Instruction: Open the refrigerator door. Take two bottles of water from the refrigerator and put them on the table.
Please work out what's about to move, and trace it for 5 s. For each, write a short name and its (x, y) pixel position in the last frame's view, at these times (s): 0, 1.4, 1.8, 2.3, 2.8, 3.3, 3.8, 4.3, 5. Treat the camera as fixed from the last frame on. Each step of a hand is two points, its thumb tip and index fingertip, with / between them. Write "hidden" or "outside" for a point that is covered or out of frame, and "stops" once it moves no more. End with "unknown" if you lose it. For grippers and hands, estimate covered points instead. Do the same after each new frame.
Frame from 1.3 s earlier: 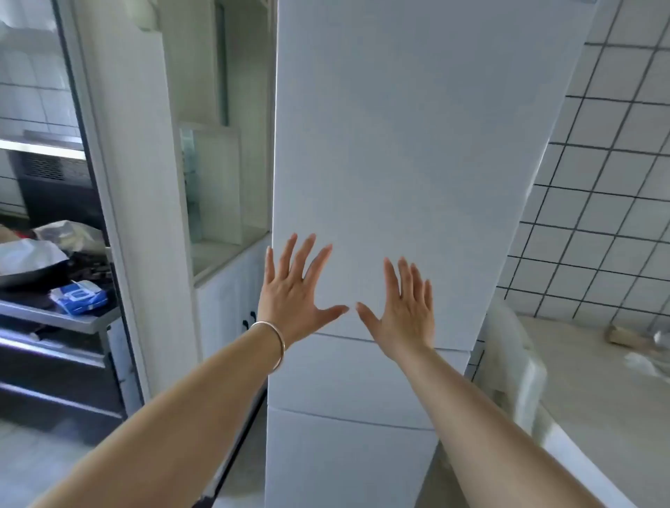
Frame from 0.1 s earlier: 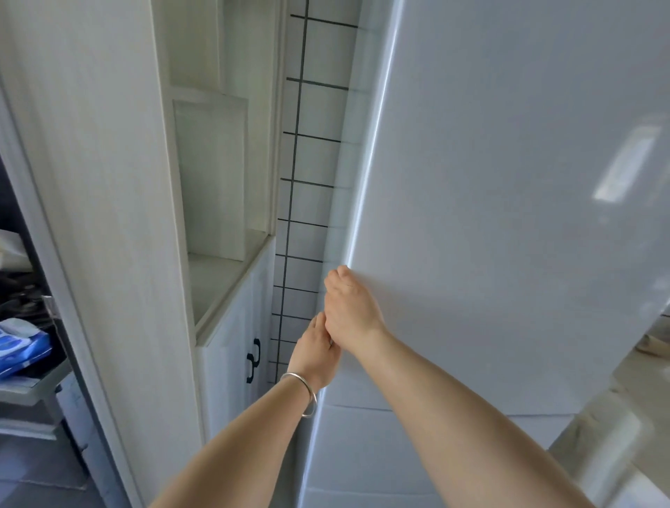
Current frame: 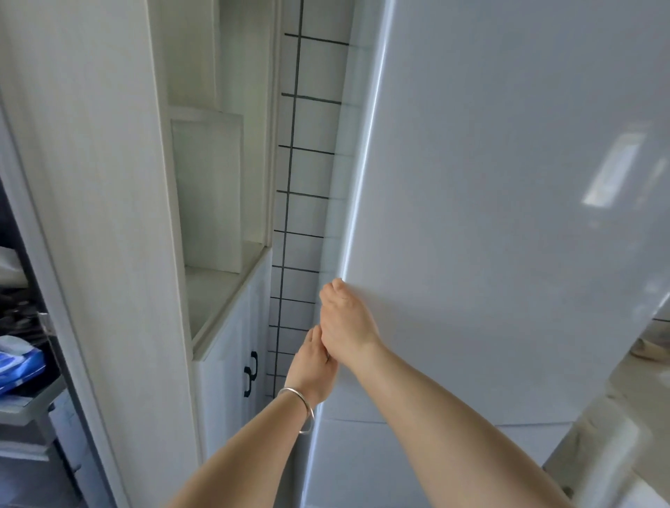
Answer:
white upper refrigerator door: (497, 209) outside outside outside outside outside stops
left hand: (333, 341)/(337, 330) outside outside outside outside outside (490, 370)/(475, 334) (414, 268)/(393, 250) (420, 235)/(405, 226)

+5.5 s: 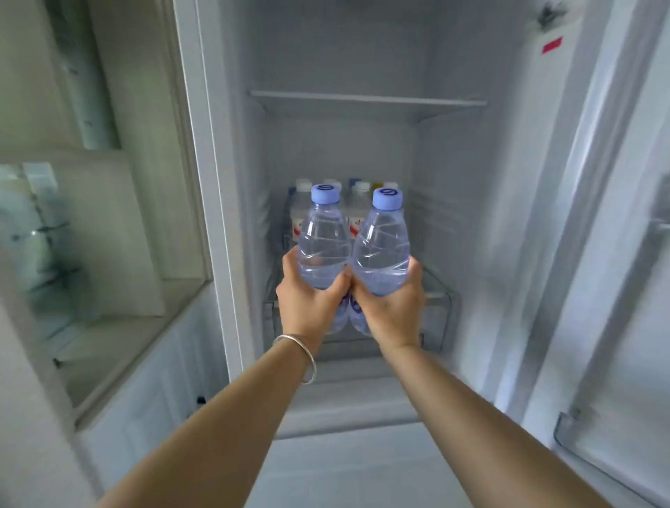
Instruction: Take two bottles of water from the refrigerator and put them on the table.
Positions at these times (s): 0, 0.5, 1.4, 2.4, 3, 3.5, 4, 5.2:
purple-capped water bottle: (323, 257) outside hidden outside (621, 325) (563, 328) (566, 329) outside
purple-capped water bottle: (380, 259) outside hidden outside (658, 323) (592, 323) (594, 325) outside
left hand: (350, 271)/(316, 251) outside unknown
right hand: (343, 273)/(384, 257) outside unknown

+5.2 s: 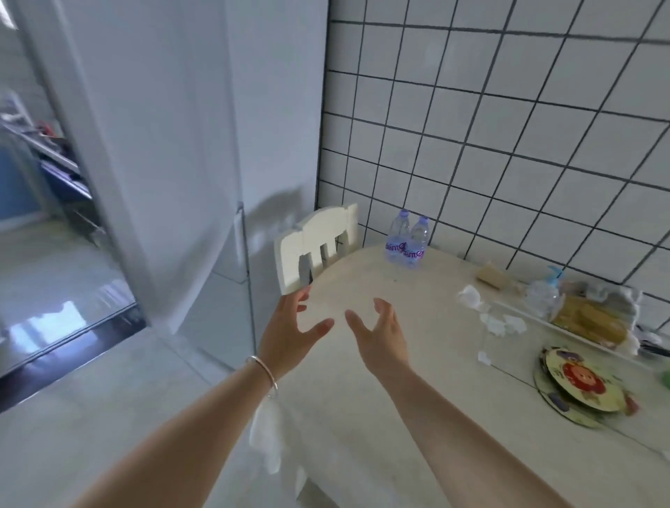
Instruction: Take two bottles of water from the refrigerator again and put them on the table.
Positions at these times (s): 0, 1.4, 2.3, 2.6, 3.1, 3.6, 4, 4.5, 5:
white-capped water bottle with red label: hidden (205, 84) (205, 84) (205, 84) (208, 82) (209, 83) (197, 84) (181, 74) (119, 114)
white-capped water bottle with red label: hidden (219, 87) (219, 87) (219, 87) (222, 84) (228, 89) (217, 90) (200, 81) (139, 129)
left hand: (333, 319)/(310, 285) outside (102, 105)/(104, 96) (159, 104)/(163, 97) (201, 71)/(203, 69) (206, 61)/(211, 68) (189, 65)/(197, 69) (179, 56)/(176, 53) (114, 88)/(114, 90)
right hand: (349, 308)/(375, 295) outside (119, 119)/(147, 123) (169, 108)/(189, 111) (206, 67)/(215, 56) (214, 59)/(225, 49) (197, 70)/(210, 62) (180, 58)/(191, 55) (120, 91)/(131, 99)

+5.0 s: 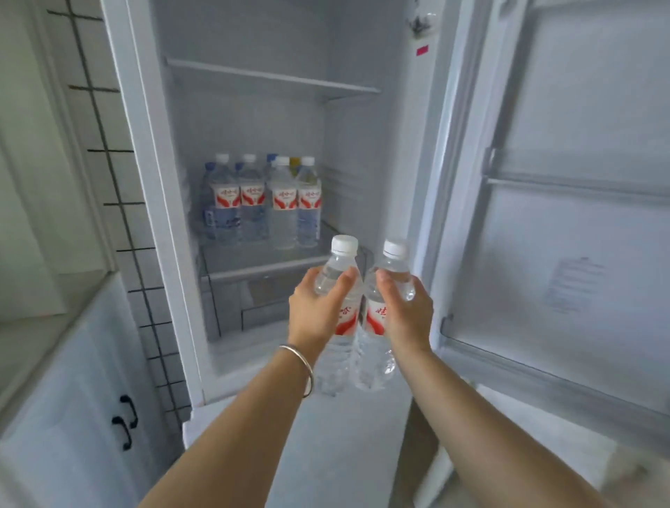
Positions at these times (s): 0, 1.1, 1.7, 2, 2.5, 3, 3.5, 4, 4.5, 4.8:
white-capped water bottle with red label: (337, 312) outside outside outside (596, 291) (507, 266) (480, 264) (478, 265) (490, 265) (490, 265)
white-capped water bottle with red label: (381, 314) outside outside outside (622, 285) (527, 260) (491, 260) (492, 262) (497, 264) (497, 264)
left hand: (352, 267)/(345, 270) outside outside outside (599, 271)/(586, 278) (512, 250)/(495, 256) (486, 251)/(467, 259) (484, 255)/(464, 259) (526, 257)/(506, 258) (597, 288)/(576, 290)
right hand: (376, 266)/(384, 271) outside outside outside (618, 267)/(610, 274) (524, 245)/(516, 251) (490, 252)/(485, 256) (491, 258)/(485, 257) (538, 260)/(530, 259) (607, 289)/(586, 283)

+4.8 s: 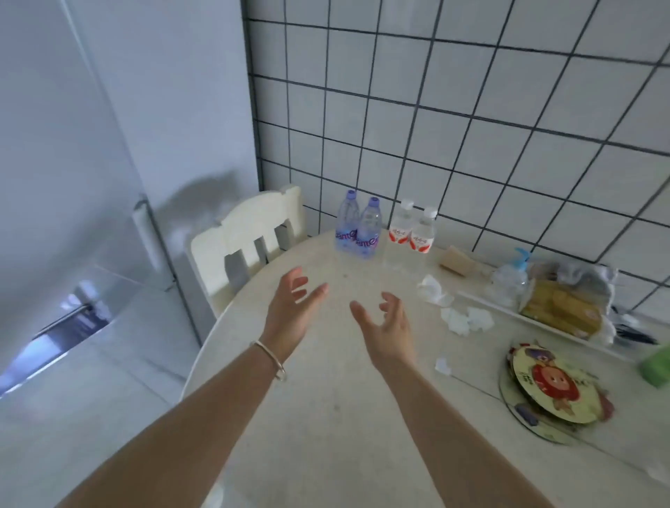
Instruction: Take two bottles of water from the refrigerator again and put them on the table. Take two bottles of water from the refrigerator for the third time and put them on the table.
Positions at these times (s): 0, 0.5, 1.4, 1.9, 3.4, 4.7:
white-capped water bottle with red label: hidden hidden (7, 34) (7, 34) (127, 50) outside
white-capped water bottle with red label: hidden hidden (31, 37) (31, 37) (136, 49) outside
left hand: (323, 283)/(302, 267) outside outside outside (112, 38)/(121, 35) outside
right hand: (353, 303)/(381, 292) outside/(27, 494) outside outside (118, 41)/(153, 42) outside

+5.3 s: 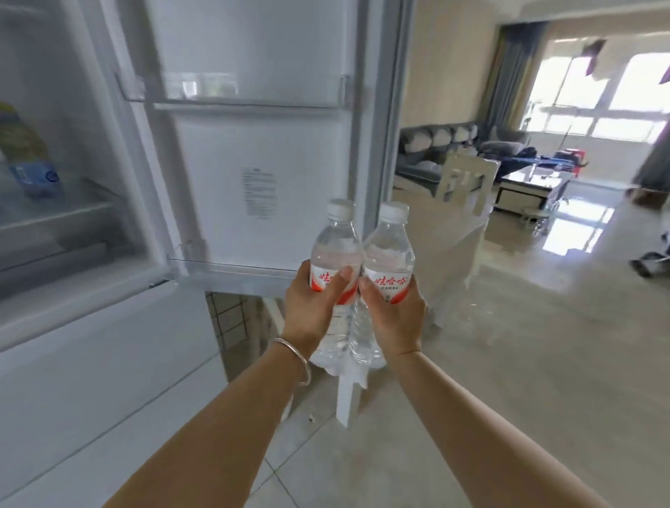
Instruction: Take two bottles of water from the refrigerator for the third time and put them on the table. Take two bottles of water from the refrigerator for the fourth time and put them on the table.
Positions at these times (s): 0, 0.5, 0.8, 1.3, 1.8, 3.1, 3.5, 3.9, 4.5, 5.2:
white-capped water bottle with red label: (335, 285) (481, 274) (463, 233) (413, 201) (358, 200) (271, 216) (271, 219) (272, 220) (272, 220) hidden
white-capped water bottle with red label: (384, 286) (529, 274) (498, 230) (433, 198) (370, 195) (284, 212) (284, 217) (284, 217) (284, 217) hidden
left hand: (351, 268)/(340, 261) (509, 256)/(492, 255) (483, 215)/(467, 220) (422, 188)/(414, 192) (362, 192)/(351, 198) (275, 211)/(266, 215) (279, 216)/(266, 217) (308, 221)/(291, 219) (398, 255)/(387, 257) (481, 360)/(472, 377)
right hand: (357, 278)/(378, 269) (514, 265)/(525, 262) (489, 219)/(495, 221) (424, 195)/(431, 193) (363, 200)/(367, 197) (279, 216)/(280, 214) (286, 225)/(286, 215) (315, 218)/(312, 211) (405, 245)/(381, 241) (469, 337)/(424, 328)

